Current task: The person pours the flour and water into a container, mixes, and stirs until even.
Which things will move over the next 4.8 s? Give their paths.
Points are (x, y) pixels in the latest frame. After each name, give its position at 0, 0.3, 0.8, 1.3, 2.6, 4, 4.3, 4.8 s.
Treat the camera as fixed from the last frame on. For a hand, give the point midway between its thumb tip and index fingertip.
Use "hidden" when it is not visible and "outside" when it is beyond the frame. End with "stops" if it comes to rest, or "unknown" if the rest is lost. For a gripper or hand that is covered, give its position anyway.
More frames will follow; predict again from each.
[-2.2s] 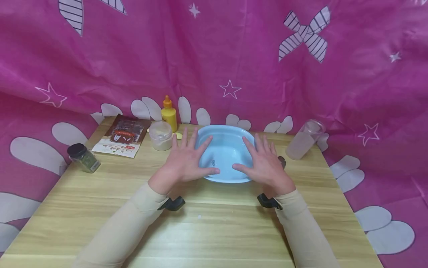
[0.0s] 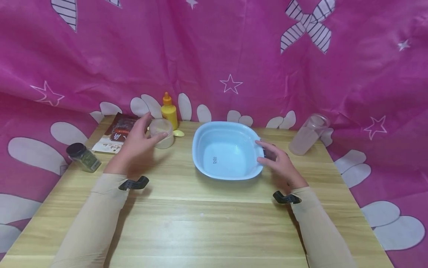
small clear plastic jar of flour: (162, 134) (162, 134) (163, 134) (163, 134) (182, 125) (212, 127) (218, 129) (223, 130)
left hand: (153, 122) (153, 124) (155, 129) (159, 132) (178, 126) (204, 126) (211, 128) (216, 131)

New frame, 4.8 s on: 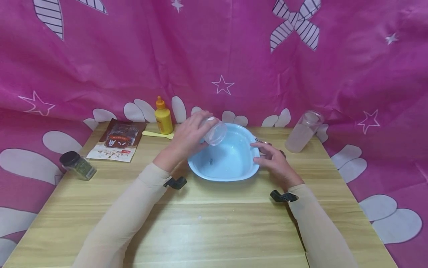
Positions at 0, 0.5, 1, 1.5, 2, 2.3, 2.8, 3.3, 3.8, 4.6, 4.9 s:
small clear plastic jar of flour: (214, 132) (214, 132) (216, 133) (216, 133) (216, 133) (217, 133) (218, 133) (218, 133) (214, 134) (202, 128) (192, 125)
left hand: (210, 132) (211, 132) (214, 134) (215, 134) (215, 136) (215, 137) (216, 138) (216, 139) (213, 136) (196, 128) (187, 126)

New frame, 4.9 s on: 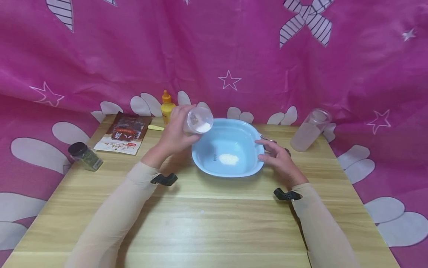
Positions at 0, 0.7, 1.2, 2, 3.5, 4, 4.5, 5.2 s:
small clear plastic jar of flour: (198, 121) (174, 122) (166, 130) (164, 137) stops
left hand: (193, 121) (171, 122) (161, 128) (158, 134) (152, 122) (160, 125) (171, 130) (188, 143)
right hand: (253, 148) (253, 148) (253, 148) (253, 149) (253, 149) (254, 148) (265, 142) (280, 136)

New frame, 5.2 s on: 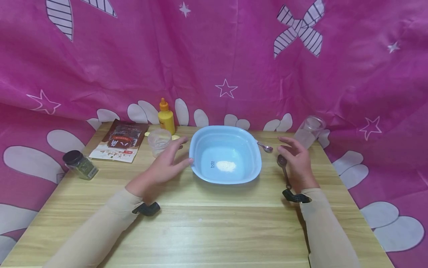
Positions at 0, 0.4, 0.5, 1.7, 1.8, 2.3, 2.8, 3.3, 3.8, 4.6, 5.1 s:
tall clear plastic water bottle: (306, 136) (306, 136) (306, 136) (306, 136) (306, 136) (305, 136) (304, 137) (302, 137) (294, 131) (274, 135) (269, 137)
right hand: (276, 142) (287, 141) (290, 141) (308, 136) (306, 136) (303, 135) (300, 134) (298, 133) (289, 130) (271, 135) (266, 140)

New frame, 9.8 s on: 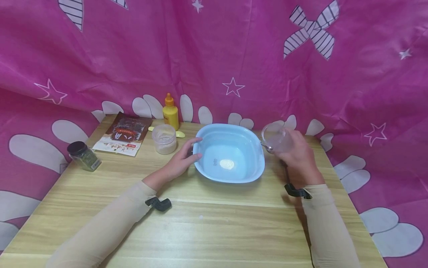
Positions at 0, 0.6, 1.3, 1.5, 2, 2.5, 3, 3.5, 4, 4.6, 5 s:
tall clear plastic water bottle: (278, 139) (297, 135) (315, 143) stops
right hand: (273, 140) (291, 138) (309, 140) (311, 140) (311, 141) (310, 142) (313, 141) (318, 144) (322, 147) (296, 157) (288, 168)

